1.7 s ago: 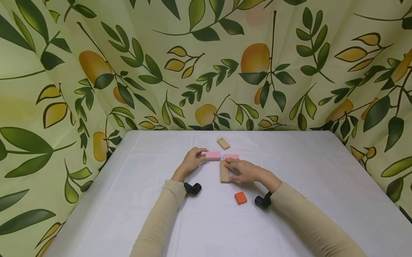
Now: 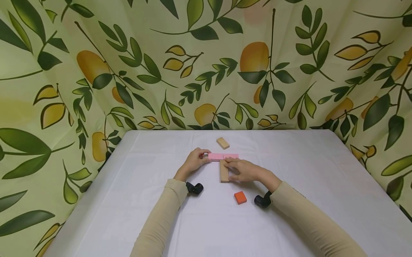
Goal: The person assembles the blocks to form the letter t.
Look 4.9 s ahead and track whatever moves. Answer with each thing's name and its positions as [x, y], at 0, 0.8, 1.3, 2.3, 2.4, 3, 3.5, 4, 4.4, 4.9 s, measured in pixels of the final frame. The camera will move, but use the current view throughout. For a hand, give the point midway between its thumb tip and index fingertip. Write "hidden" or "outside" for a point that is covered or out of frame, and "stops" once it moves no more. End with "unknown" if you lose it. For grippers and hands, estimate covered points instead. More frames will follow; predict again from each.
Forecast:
left hand: [213, 158] [213, 159] [213, 158] [218, 162] [219, 164] [227, 168] stops

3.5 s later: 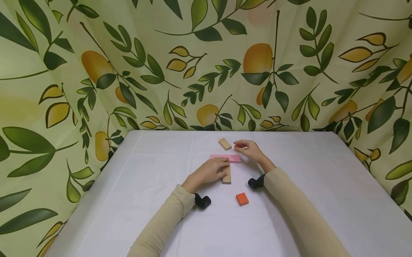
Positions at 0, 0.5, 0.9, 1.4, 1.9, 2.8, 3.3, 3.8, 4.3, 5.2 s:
right hand: [237, 147] [235, 146] [231, 146] [230, 144] [228, 144] [227, 146] [227, 147] stops

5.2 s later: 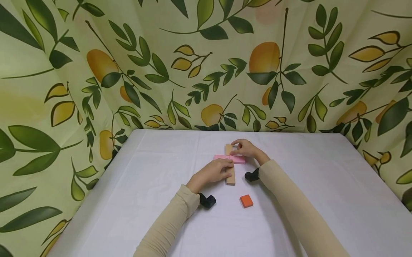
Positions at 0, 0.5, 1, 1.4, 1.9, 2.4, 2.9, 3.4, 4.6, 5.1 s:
right hand: [233, 150] [233, 149] [234, 151] [235, 155] [236, 159] [238, 164] [240, 170] [241, 175] [249, 194] [251, 200]

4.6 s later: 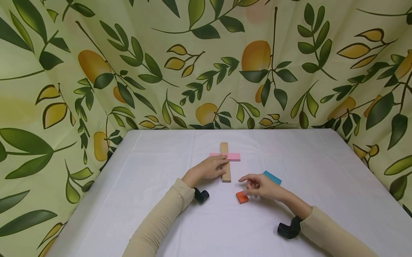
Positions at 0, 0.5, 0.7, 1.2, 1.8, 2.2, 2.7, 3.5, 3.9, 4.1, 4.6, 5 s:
orange square block: [242, 197] [242, 197] [242, 197] [242, 197] [242, 197] [241, 195] [239, 191] [236, 188] stops
right hand: [244, 190] [246, 196] [247, 198] [246, 199] [246, 200] [245, 198] [243, 194] [240, 191] stops

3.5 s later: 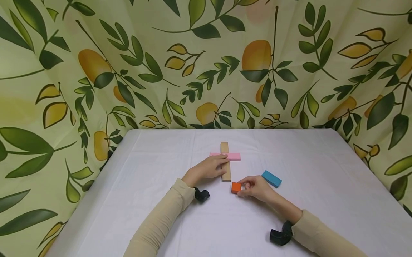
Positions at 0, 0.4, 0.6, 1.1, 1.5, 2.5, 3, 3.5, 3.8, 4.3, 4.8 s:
right hand: [240, 190] [239, 190] [238, 190] [237, 189] [237, 190] [236, 190] [234, 191] [234, 191] [234, 190] [238, 186] [246, 183]

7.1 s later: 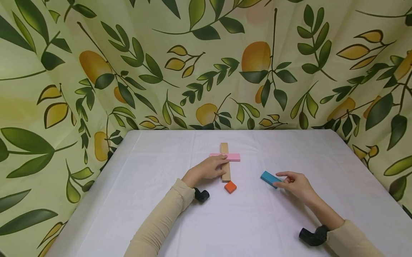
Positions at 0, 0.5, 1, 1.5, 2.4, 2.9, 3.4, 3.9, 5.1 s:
blue rectangular block: [271, 179] [271, 179] [271, 179] [271, 179] [265, 178] [263, 178] [260, 179] [256, 182] [251, 187]
right hand: [279, 182] [278, 184] [278, 185] [278, 185] [272, 182] [269, 183] [266, 183] [262, 186] [256, 191]

